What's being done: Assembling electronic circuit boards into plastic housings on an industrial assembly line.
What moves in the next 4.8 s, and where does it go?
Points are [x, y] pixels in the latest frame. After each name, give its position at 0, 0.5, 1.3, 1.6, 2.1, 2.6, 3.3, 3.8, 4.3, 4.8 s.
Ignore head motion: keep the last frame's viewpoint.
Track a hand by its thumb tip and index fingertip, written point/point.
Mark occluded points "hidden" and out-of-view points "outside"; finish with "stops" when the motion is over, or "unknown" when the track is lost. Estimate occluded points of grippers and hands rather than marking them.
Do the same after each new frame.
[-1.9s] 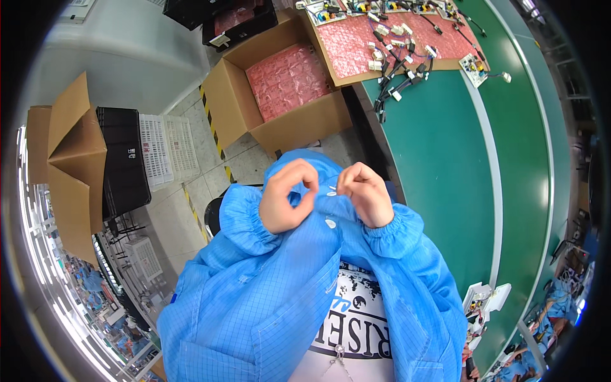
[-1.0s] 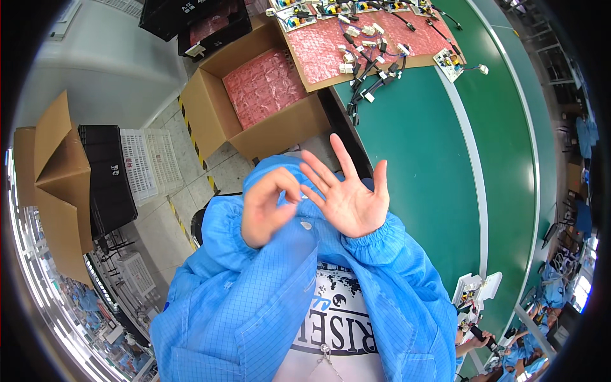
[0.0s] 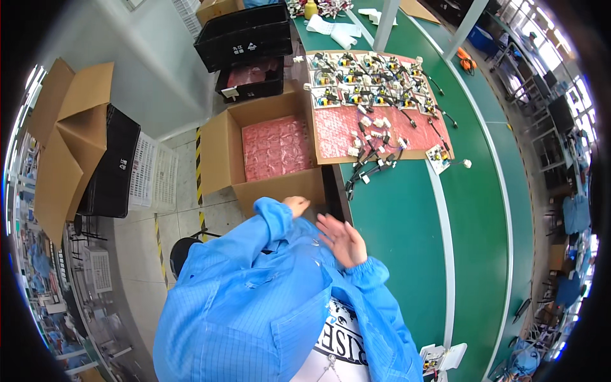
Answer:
circuit board with wire leads: [438, 158] [438, 158] [438, 158] [438, 163] [452, 162] [428, 128] stops
bunch of black cables with white connectors: [373, 151] [373, 151] [373, 151] [373, 151] [373, 151] [373, 151] [380, 151] [375, 146] [394, 149] [409, 156]
left hand: [311, 205]/[309, 205] [281, 207]/[282, 208] [280, 198]/[280, 198] [268, 206]/[271, 209] [264, 212]/[265, 214] [273, 195]/[273, 197] [355, 136]/[354, 124] [360, 123]/[351, 122] [375, 108]/[375, 111] [359, 135]/[350, 142]
right hand: [350, 223]/[330, 216] [393, 244]/[388, 234] [445, 181]/[458, 174] [447, 165]/[450, 166] [463, 174]/[457, 175] [423, 153]/[437, 147] [399, 166]/[402, 163] [382, 149]/[390, 156] [413, 147]/[412, 147] [402, 157]/[416, 153]

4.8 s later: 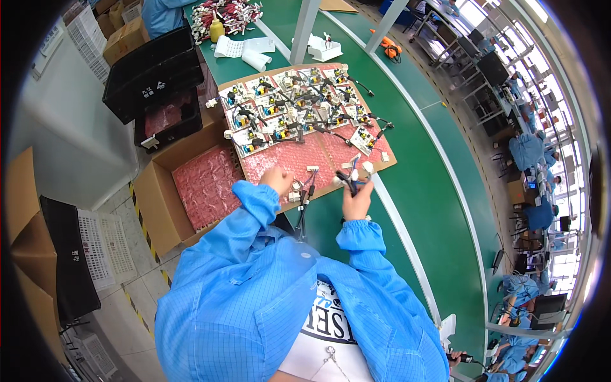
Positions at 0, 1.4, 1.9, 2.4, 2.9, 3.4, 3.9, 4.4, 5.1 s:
bunch of black cables with white connectors: [352, 186] [326, 191] [323, 170] [322, 161] [322, 169] [327, 164] [325, 171] stops
left hand: [295, 175]/[288, 183] [307, 178]/[306, 173] [310, 184]/[312, 165] [318, 187]/[326, 176] [310, 184]/[320, 177] [322, 179]/[321, 141] [310, 171]/[317, 146] [345, 244]/[356, 229] [383, 199]/[388, 192]
right hand: [345, 187]/[359, 179] [329, 190]/[325, 182] [317, 183]/[318, 182] [314, 184]/[318, 176] [326, 211]/[326, 206] [324, 213]/[322, 208] [357, 260]/[352, 257] [362, 261]/[354, 270] [368, 265]/[361, 273]

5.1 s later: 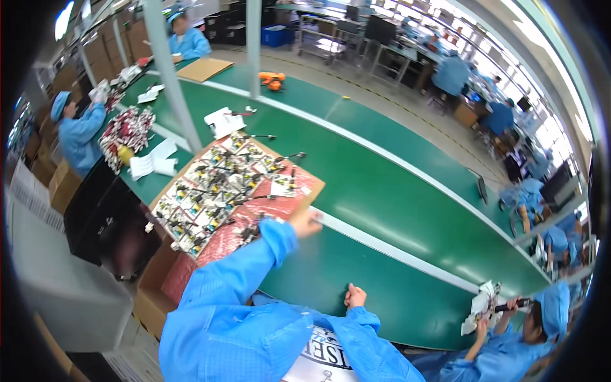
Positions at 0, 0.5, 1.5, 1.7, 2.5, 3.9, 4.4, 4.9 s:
circuit board with wire leads: [284, 185] [284, 185] [320, 213] [335, 249] [346, 268] [350, 287] [353, 280] [352, 289]
white plastic housing with hinged lid: [225, 122] [230, 123] [252, 114] [299, 170] [399, 298] [400, 303] [386, 304] [385, 300]
left hand: [322, 228]/[324, 218] [232, 132]/[227, 130] [239, 124]/[233, 123] [277, 186]/[272, 183] [326, 266]/[326, 254] [340, 263]/[365, 275] [351, 260]/[370, 273] [350, 273]/[361, 281]
right hand: [352, 283]/[349, 293] [363, 277]/[353, 288] [333, 227]/[333, 224] [344, 274]/[346, 272] [407, 302]/[409, 299] [347, 299]/[343, 301] [376, 313]/[378, 313] [369, 298]/[365, 305]

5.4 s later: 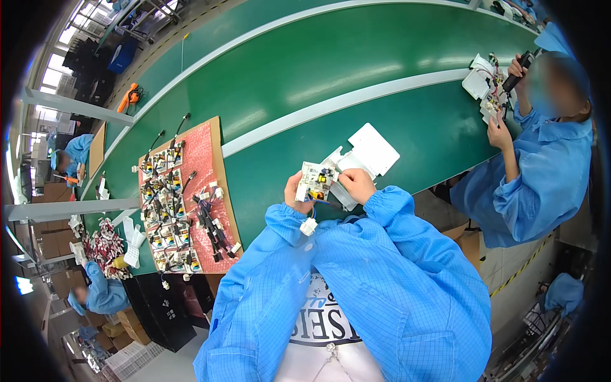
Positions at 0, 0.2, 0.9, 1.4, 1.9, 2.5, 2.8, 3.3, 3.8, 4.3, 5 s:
circuit board with wire leads: [316, 182] [319, 183] [321, 187] [321, 191] [319, 192] [319, 191] [320, 192] [322, 192] [320, 189] [322, 175] [311, 167]
white plastic housing with hinged lid: [359, 164] [358, 164] [359, 163] [359, 163] [357, 165] [356, 165] [356, 165] [356, 165] [356, 165] [355, 165] [348, 145]
left hand: [298, 172]/[317, 166] [301, 172]/[320, 168] [301, 176]/[320, 172] [305, 176]/[327, 171] [302, 179]/[325, 175] [299, 180]/[319, 175] [301, 181]/[321, 176] [302, 184]/[323, 179] [304, 181]/[323, 177] [312, 169]/[316, 165] [298, 160]/[301, 157]
right hand: [341, 175]/[347, 184] [341, 176]/[347, 186] [343, 182]/[347, 188] [344, 182]/[348, 189] [346, 183]/[345, 191] [344, 186]/[343, 194] [345, 186]/[343, 193] [340, 185]/[341, 191] [339, 180]/[341, 184] [340, 174]/[345, 174] [361, 161]/[366, 149]

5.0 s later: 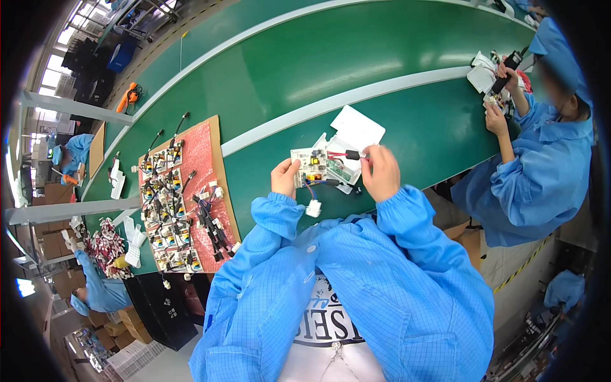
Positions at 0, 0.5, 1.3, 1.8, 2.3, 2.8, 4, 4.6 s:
circuit board with wire leads: [310, 167] [328, 167] [343, 176] [346, 176] [346, 177] [348, 177] [341, 183] [336, 186]
white plastic housing with hinged lid: [348, 145] [328, 154] [330, 156] [328, 155] [329, 155] [325, 159] stops
left hand: [297, 160]/[300, 156] [310, 156]/[308, 151] [326, 177]/[323, 179] [329, 183]/[324, 168] [332, 200]/[338, 180] [346, 199]/[345, 190] [332, 179]/[321, 174] [330, 185]/[321, 176]
right hand: [362, 161]/[367, 149] [372, 179]/[362, 173] [374, 179]/[364, 169] [373, 178]/[366, 171] [372, 178]/[367, 173] [374, 177]/[363, 170] [354, 195]/[339, 175] [348, 199]/[333, 181]

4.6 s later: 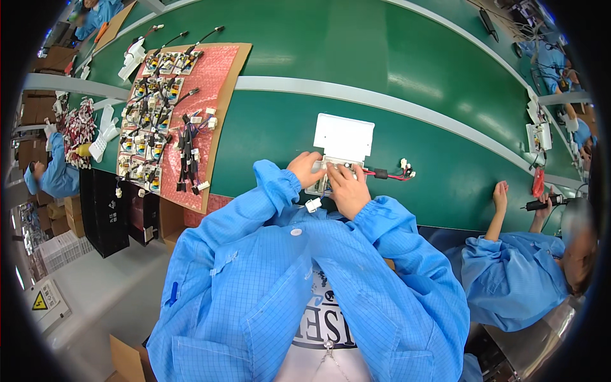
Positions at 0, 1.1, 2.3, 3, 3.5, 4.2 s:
circuit board with wire leads: [329, 178] [466, 156] hidden hidden hidden hidden
bunch of black cables with white connectors: [192, 151] [192, 151] [192, 155] [293, 96] [334, 100] [334, 100]
white plastic housing with hinged lid: [341, 153] [473, 153] hidden [535, 223] stops
cardboard sheet with pink bubble wrap and circuit boards: [176, 122] [176, 122] [178, 123] [181, 127] [186, 122] [192, 115]
left hand: [324, 173]/[320, 159] [292, 169]/[292, 162] [177, 186]/[179, 184] [183, 192]/[187, 194] [207, 215]/[212, 210] [152, 225]/[158, 219]
right hand: [335, 196]/[331, 172] [463, 170]/[471, 159] [193, 144]/[180, 141] [320, 102]/[317, 85] [290, 156]/[296, 159] [236, 129]/[247, 127]

